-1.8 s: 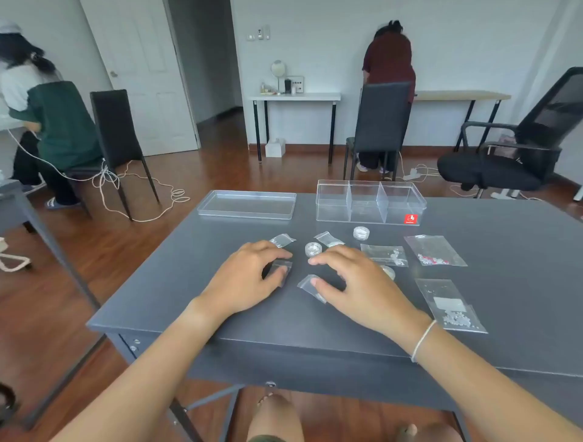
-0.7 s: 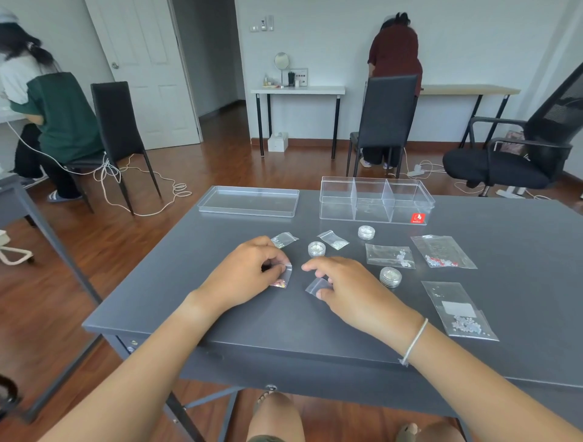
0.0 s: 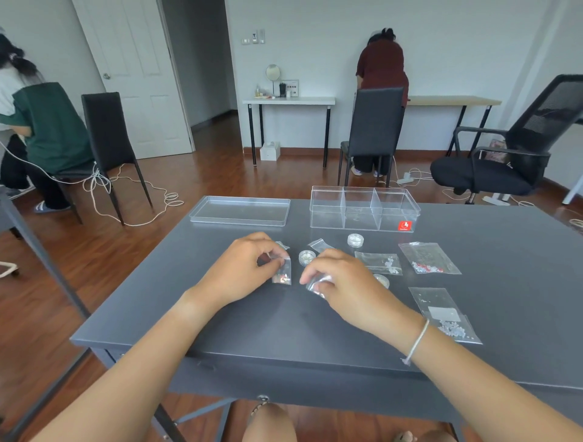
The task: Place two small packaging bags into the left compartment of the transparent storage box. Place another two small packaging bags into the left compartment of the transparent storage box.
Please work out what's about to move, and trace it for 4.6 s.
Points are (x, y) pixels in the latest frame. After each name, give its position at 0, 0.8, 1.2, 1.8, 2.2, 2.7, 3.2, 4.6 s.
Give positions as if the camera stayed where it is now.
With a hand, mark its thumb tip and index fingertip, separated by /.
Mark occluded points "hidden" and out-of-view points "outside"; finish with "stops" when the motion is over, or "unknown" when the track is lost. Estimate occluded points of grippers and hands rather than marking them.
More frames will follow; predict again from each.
small bag of orange beads: (282, 271) (326, 185) (328, 204) (327, 216) stops
small bag of white beads: (318, 284) (366, 208) (358, 190) (333, 196) (326, 210) (331, 216) stops
small bag of silver beads: (281, 245) (281, 245) (281, 245) (281, 245) (281, 245) (278, 247) (276, 248) (306, 199)
small bag of pale beads: (320, 246) (320, 246) (320, 246) (320, 246) (320, 246) (320, 246) (321, 248) (345, 213)
left hand: (281, 259)/(290, 261) (312, 180)/(328, 176) (322, 192)/(331, 195) (295, 201)/(306, 204) (277, 244)/(292, 240) (278, 249)/(291, 244) (279, 252)/(289, 246) (315, 196)/(313, 191)
right hand: (317, 281)/(299, 282) (365, 205)/(355, 190) (360, 180)/(359, 176) (337, 182)/(330, 182) (328, 194)/(321, 198) (331, 200)/(324, 204) (321, 253)/(307, 244) (348, 206)/(346, 206)

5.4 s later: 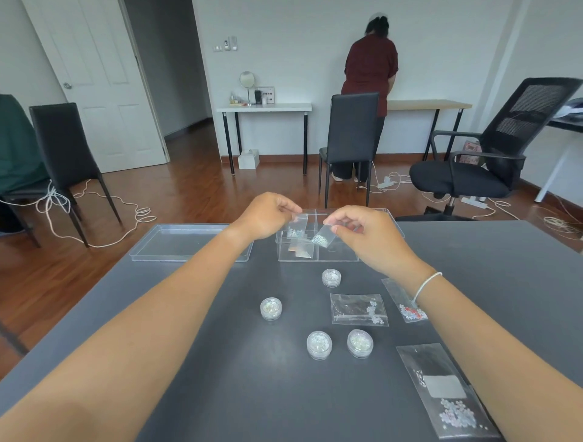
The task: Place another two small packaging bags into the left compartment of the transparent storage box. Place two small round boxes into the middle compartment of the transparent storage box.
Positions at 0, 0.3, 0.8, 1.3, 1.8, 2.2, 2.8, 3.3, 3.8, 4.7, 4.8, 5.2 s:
small bag of silver beads: (297, 227) (294, 242) (297, 249) (297, 249) hidden hidden hidden hidden hidden hidden hidden hidden
small bag of pale beads: (324, 236) (326, 238) (323, 235) (302, 220) (298, 245) stops
small round clear box: (271, 308) (271, 308) (271, 308) (271, 308) (271, 308) (271, 303) (270, 299) (296, 243) (308, 240) (324, 235) stops
small round clear box: (332, 278) (332, 278) (332, 278) (332, 278) (332, 278) (332, 278) (331, 278) (344, 246) (370, 224) (369, 227) (369, 227) (351, 218)
left hand: (294, 215)/(302, 213) (292, 227)/(300, 227) (283, 217)/(292, 217) (276, 262)/(285, 257) (284, 313)/(290, 294) (284, 309)/(288, 296) (277, 310)/(288, 296) (302, 253)/(309, 236) (336, 228)/(334, 223) (328, 219)/(333, 224) (323, 215)/(326, 217) (286, 242)/(288, 235)
right hand: (332, 225)/(323, 224) (334, 228)/(323, 228) (332, 223)/(320, 222) (312, 207)/(302, 203) (301, 221)/(291, 230) (323, 228)/(312, 227) (329, 284)/(320, 273) (342, 251)/(340, 243) (367, 228)/(367, 220) (365, 232)/(364, 224) (364, 232)/(363, 224) (346, 218)/(351, 217)

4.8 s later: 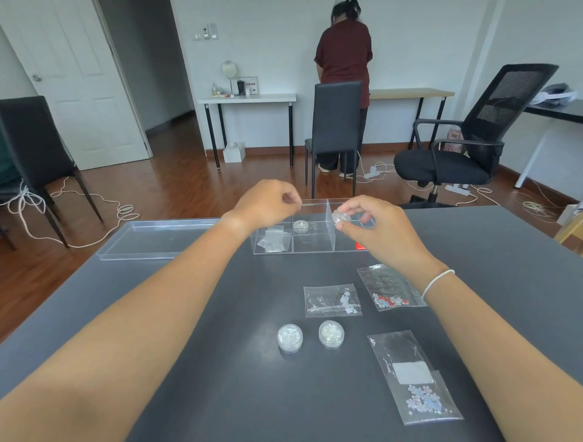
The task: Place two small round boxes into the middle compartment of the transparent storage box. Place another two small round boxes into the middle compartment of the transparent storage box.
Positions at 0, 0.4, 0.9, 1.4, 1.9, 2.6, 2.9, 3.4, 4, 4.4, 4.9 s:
small round clear box: (342, 217) (326, 208) (316, 222) stops
small round clear box: (290, 338) (290, 338) (290, 338) (290, 338) (290, 338) (290, 338) (290, 335) (290, 281) (306, 220) (304, 232) (305, 240)
small round clear box: (332, 334) (332, 334) (332, 334) (332, 334) (332, 334) (331, 333) (332, 328) (347, 276) (353, 205) (361, 208) (357, 209)
left hand: (298, 206)/(302, 208) (260, 234)/(262, 227) (255, 236)/(261, 228) (256, 236)/(263, 228) (272, 249)/(281, 237) (302, 353)/(312, 323) (297, 352)/(308, 332) (298, 291)/(304, 277) (316, 223)/(314, 218) (311, 235)/(312, 232) (311, 229)/(312, 226)
right hand: (337, 221)/(336, 213) (320, 208)/(325, 207) (314, 217)/(320, 218) (324, 206)/(321, 215) (328, 278)/(328, 282) (319, 358)/(315, 328) (322, 345)/(321, 323) (341, 285)/(339, 270) (347, 205)/(352, 199) (355, 208)/(362, 206) (352, 210)/(360, 206)

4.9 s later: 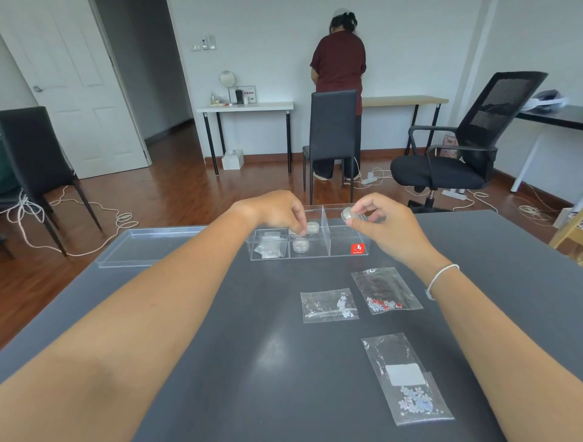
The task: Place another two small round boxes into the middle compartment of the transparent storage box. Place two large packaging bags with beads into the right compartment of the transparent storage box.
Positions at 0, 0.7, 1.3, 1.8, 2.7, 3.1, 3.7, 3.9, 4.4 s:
small round clear box: (350, 215) (320, 229) (317, 246) stops
large bag with few pale beads: (329, 305) (329, 305) (329, 305) (329, 305) (329, 305) (329, 304) (318, 305) (313, 300) (335, 209)
large bag of red and blue beads: (386, 290) (386, 290) (386, 290) (386, 290) (386, 290) (386, 295) (388, 286) (387, 276) (397, 253)
left hand: (306, 235)/(307, 232) (251, 240)/(258, 234) (253, 243)/(260, 238) (252, 245)/(261, 240) (321, 296)/(330, 283) (324, 308)/(327, 293) (310, 295)/(316, 287) (302, 277)/(315, 278) (328, 183)/(342, 185)
right hand: (345, 215)/(352, 212) (313, 230)/(314, 228) (313, 240)/(311, 236) (328, 233)/(325, 233) (377, 288)/(373, 268) (374, 292)/(373, 273) (387, 260)/(374, 259) (392, 249)/(377, 246) (407, 230)/(394, 225)

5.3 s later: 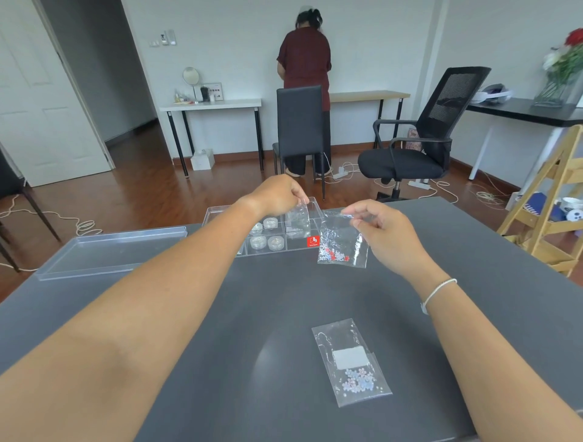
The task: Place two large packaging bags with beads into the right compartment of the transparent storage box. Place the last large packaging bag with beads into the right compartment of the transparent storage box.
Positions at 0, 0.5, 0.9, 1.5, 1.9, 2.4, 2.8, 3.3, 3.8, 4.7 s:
large bag with few pale beads: (298, 220) (302, 235) (302, 235) (302, 235) (302, 235) hidden hidden hidden hidden hidden
large bag of red and blue beads: (343, 241) (341, 239) (323, 197) (307, 205) (304, 221) (298, 226) (298, 226) (298, 226) (298, 226) hidden
large bead bag with white label: (351, 360) (351, 360) (351, 360) (351, 360) (351, 360) (351, 360) (351, 360) (350, 357) (332, 277) (298, 211)
left hand: (291, 198)/(308, 205) (284, 200)/(292, 194) (220, 230)/(224, 217) (214, 236)/(215, 228) stops
right hand: (355, 217)/(341, 213) (352, 217)/(339, 212) (333, 177)/(323, 167) (315, 189)/(304, 185) (306, 196)/(297, 197) (308, 231)/(298, 229) (317, 347)/(307, 321) (321, 366)/(310, 332) (312, 259)/(303, 251) (294, 196)/(284, 193)

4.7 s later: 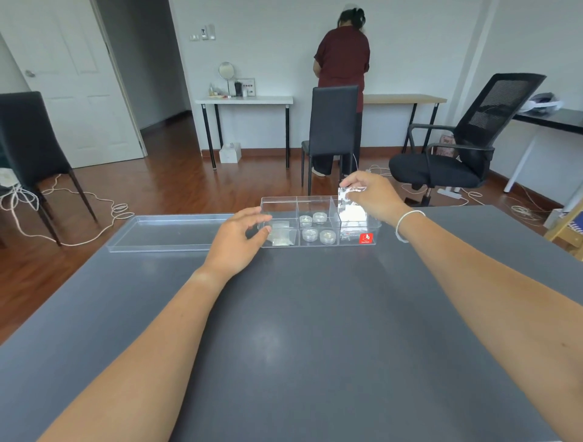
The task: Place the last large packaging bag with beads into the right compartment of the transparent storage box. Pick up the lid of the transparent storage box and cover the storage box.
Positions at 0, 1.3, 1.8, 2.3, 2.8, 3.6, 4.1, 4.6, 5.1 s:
large bead bag with white label: (353, 208) (355, 219) stops
transparent storage box lid: (172, 233) (176, 234) (173, 233) (218, 193) (298, 197) (318, 184) (317, 197) (317, 202) (317, 208)
left hand: (268, 227)/(271, 217) (131, 253)/(141, 243) (117, 240)/(126, 238) (139, 214)/(132, 184) (230, 206)/(236, 190) (255, 194)/(247, 178) (272, 209)/(255, 190) (274, 219)/(257, 197) (272, 219)/(255, 200)
right hand: (349, 192)/(340, 188) (217, 250)/(212, 236) (219, 243)/(211, 247) (294, 198)/(283, 200) (376, 192)/(369, 195) (384, 194)/(387, 182) (381, 201)/(377, 197) (379, 205)/(380, 196) (376, 208)/(378, 198)

